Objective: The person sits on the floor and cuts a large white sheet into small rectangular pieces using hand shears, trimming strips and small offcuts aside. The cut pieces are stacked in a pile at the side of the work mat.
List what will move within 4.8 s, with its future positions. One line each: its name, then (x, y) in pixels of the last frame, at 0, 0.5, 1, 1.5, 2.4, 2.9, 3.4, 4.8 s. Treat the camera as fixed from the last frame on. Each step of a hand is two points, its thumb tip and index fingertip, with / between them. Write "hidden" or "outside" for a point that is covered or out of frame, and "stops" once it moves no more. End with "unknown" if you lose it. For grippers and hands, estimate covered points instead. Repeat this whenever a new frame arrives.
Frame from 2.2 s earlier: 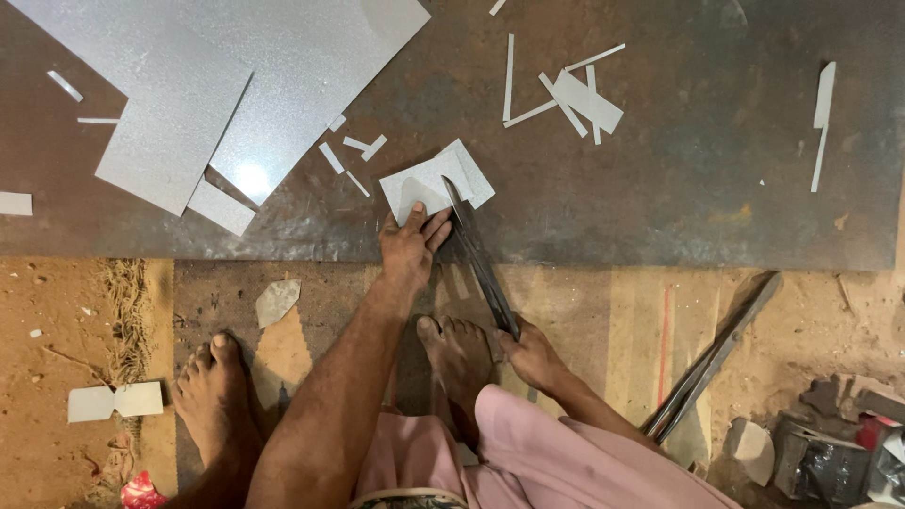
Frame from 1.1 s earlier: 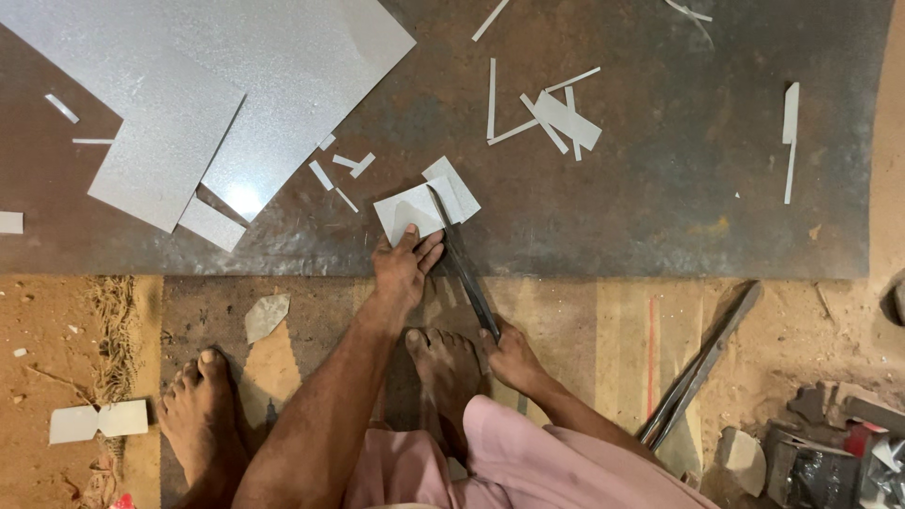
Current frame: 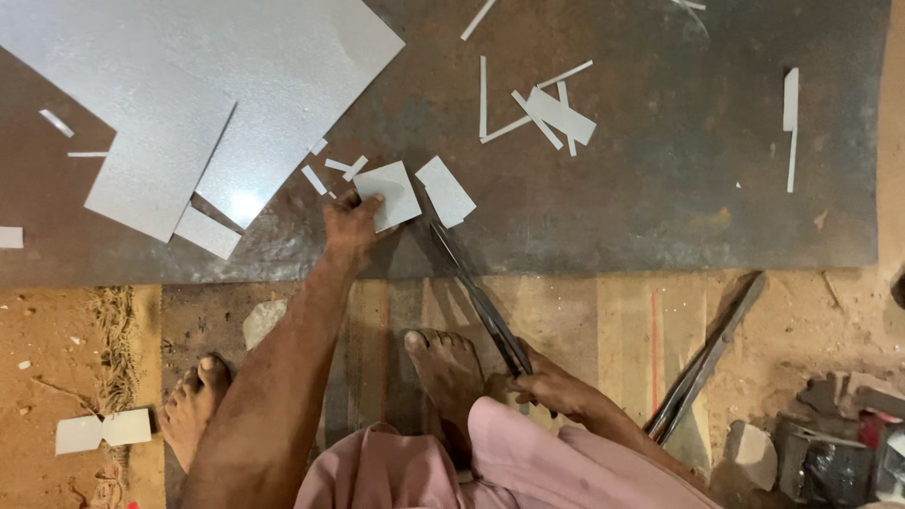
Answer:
long black hand shears: (474, 293) (474, 292) (473, 293) (471, 288) (474, 296) (477, 285) (485, 296) (587, 265)
small white square template piece: (387, 195) (411, 221) (411, 220) (411, 220) (418, 233) (419, 236) (418, 238) (148, 233)
left hand: (380, 197)/(379, 196) (405, 223)/(409, 220) (406, 223)/(409, 219) (405, 223)/(407, 218) (412, 233)/(414, 232) (414, 236)/(415, 230) (417, 235)/(417, 223) (132, 231)/(123, 246)
right hand: (511, 384)/(504, 343) (541, 418)/(521, 366) (499, 366)/(497, 336) (493, 352)/(494, 328) (487, 360)/(485, 346) (491, 347)/(492, 331) (510, 369)/(501, 355) (577, 330)/(600, 326)

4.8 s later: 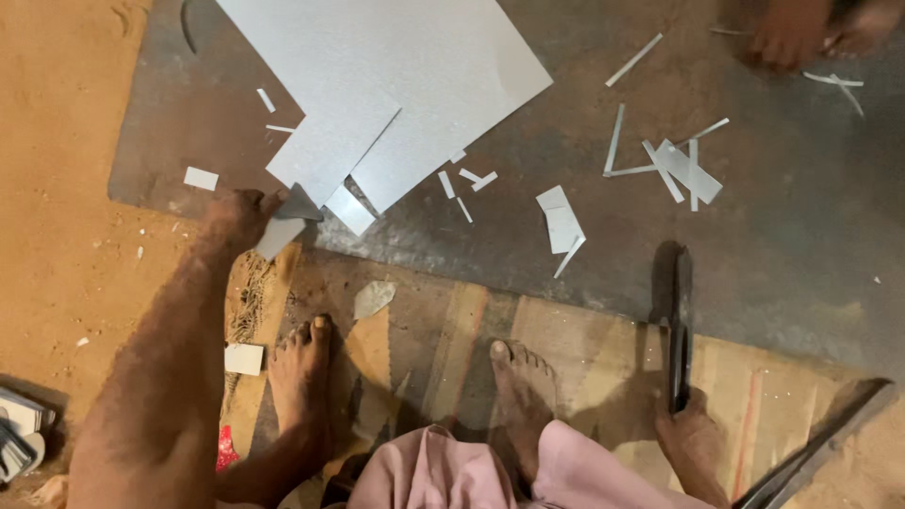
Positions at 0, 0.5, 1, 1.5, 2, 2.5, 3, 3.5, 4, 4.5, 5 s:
long black hand shears: (680, 328) (679, 342) (679, 342) (679, 342) (679, 342) (679, 342) (679, 342) (667, 332) (592, 351) (585, 347) (579, 344)
small white square template piece: (297, 205) (297, 168) (331, 133) (569, 264) (544, 248) (568, 265) (543, 250) (507, 192) (517, 225) (539, 254) (537, 257)
white rectangular sheet: (334, 146) (334, 146) (374, 108) (669, 200) (699, 242) (675, 255) (643, 246) (573, 185) (576, 217) (604, 246) (603, 248)
left hand: (288, 201)/(275, 211) (286, 148)/(272, 150) (339, 130)/(322, 124) (564, 237)/(542, 236) (531, 243)/(532, 239) (554, 274)/(553, 259) (534, 261)/(534, 246) (497, 203)/(493, 191) (507, 233)/(508, 226) (527, 263)/(529, 253) (526, 267)/(526, 255)
right hand: (657, 392)/(683, 396) (736, 364)/(668, 342) (581, 329)/(581, 311) (622, 248)/(632, 218) (691, 261)/(700, 238) (658, 278)/(669, 258) (618, 299)/(624, 285) (647, 403)/(665, 388) (590, 430)/(587, 406) (583, 420)/(578, 407) (577, 408)/(576, 401)

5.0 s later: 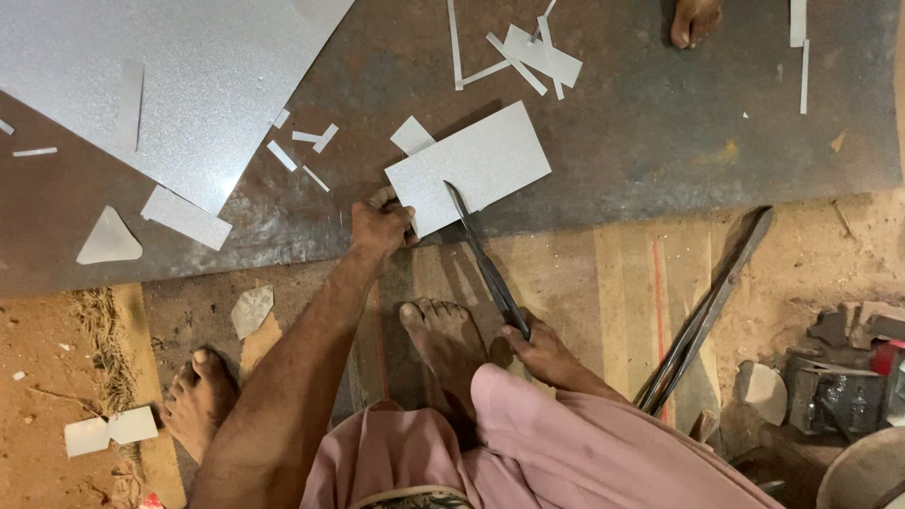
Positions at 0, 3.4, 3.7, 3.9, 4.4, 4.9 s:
long black hand shears: (489, 269) hidden hidden hidden (503, 256) (492, 270)
small white square template piece: (421, 194) hidden hidden hidden (391, 138) (355, 152)
white rectangular sheet: (470, 168) (518, 177) stops

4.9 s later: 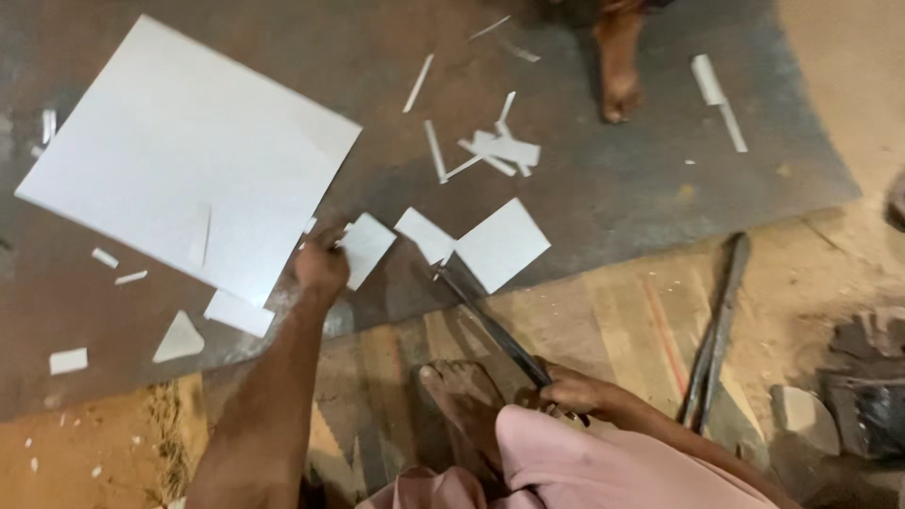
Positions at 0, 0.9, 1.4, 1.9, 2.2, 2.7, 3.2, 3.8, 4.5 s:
long black hand shears: (498, 335) (486, 324) (480, 320) (482, 329) (484, 332) (470, 323) stops
small white square template piece: (363, 250) (418, 280) (418, 281) (418, 282) (425, 294) (417, 294) (421, 295) (214, 312) (353, 245)
white rectangular sheet: (502, 245) (502, 245) (502, 245) (502, 245) (502, 245) (502, 245) (502, 245) (496, 246) (481, 225)
left hand: (339, 246)/(339, 229) (403, 271)/(407, 255) (404, 272)/(409, 255) (400, 273)/(407, 259) (408, 285)/(416, 272) (399, 285)/(406, 271) (402, 285)/(411, 273) (195, 309)/(190, 300) (328, 258)/(331, 250)
right hand: (532, 399)/(514, 371) (521, 390)/(505, 358) (506, 371)/(509, 365) (514, 389)/(510, 368) (508, 388)/(503, 386) (504, 372)/(506, 373) (502, 365)/(509, 360) (499, 269)/(540, 218) (534, 233)/(532, 229)

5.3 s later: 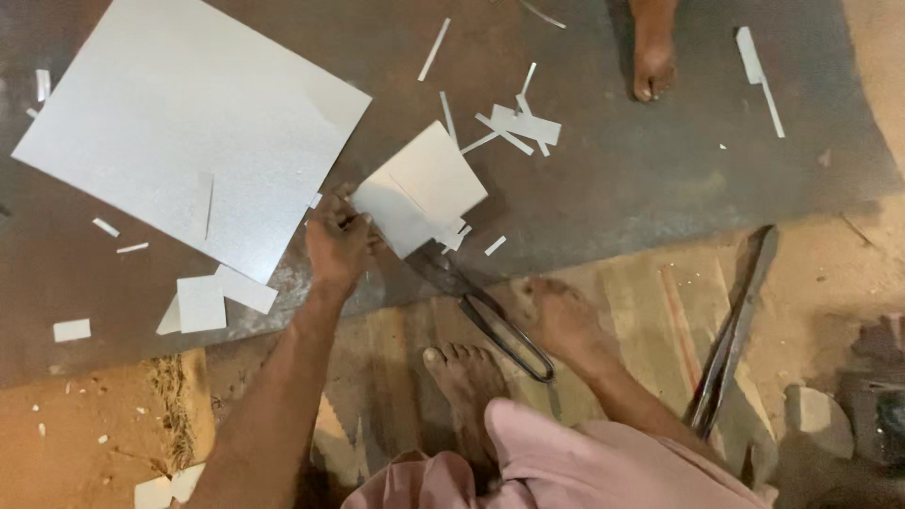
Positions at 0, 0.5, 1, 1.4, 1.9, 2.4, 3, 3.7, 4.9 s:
small white square template piece: (393, 215) (351, 223) (409, 247) (415, 248) (416, 250) (418, 252) (421, 257) (421, 260) (418, 250)
white rectangular sheet: (423, 187) (370, 203) (428, 227) (435, 230) (436, 233) (438, 232) (443, 242) (441, 246) (479, 240)
left hand: (366, 220)/(357, 191) (326, 231)/(320, 204) (384, 251)/(382, 225) (390, 251)/(388, 231) (392, 253)/(391, 238) (393, 252)/(393, 241) (396, 259)/(398, 234) (401, 265)/(406, 242) (422, 269)/(416, 263)
right hand: (513, 318)/(527, 282) (533, 374)/(540, 370) (564, 414)/(539, 373) (558, 409)/(533, 375) (520, 362)/(525, 360) (517, 372)/(518, 371) (514, 376)/(512, 358) (512, 370)/(513, 358) (572, 432)/(545, 382)

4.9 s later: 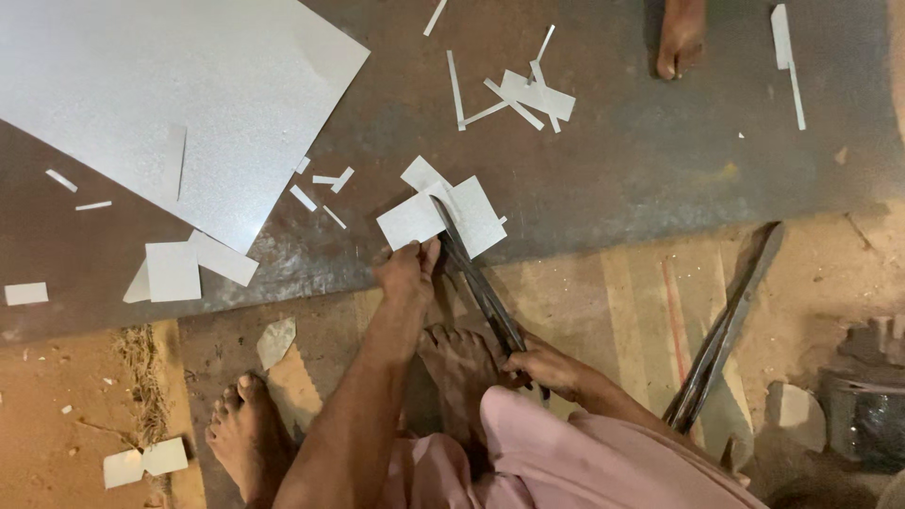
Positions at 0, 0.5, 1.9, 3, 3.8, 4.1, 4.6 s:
long black hand shears: (484, 290) (475, 281) (473, 292) (473, 292) (465, 285) (458, 284) (470, 283)
small white square template piece: (412, 222) (410, 223) (158, 257) (387, 213) (386, 223) (391, 227) (393, 232)
white rectangular sheet: (478, 216) (478, 216) (504, 190) (406, 204) (403, 214) (408, 217) (409, 222)
left hand: (415, 243)/(408, 235) (413, 244)/(401, 241) (149, 257)/(147, 252) (371, 222)/(363, 204) (370, 235)/(361, 208) (379, 238)/(372, 215) (381, 241)/(371, 213)
right hand: (567, 426)/(541, 372) (505, 344)/(496, 327) (520, 207)/(518, 197) (494, 294)/(515, 270) (536, 388)/(524, 343) (572, 429)/(540, 382) (513, 342)/(514, 336)

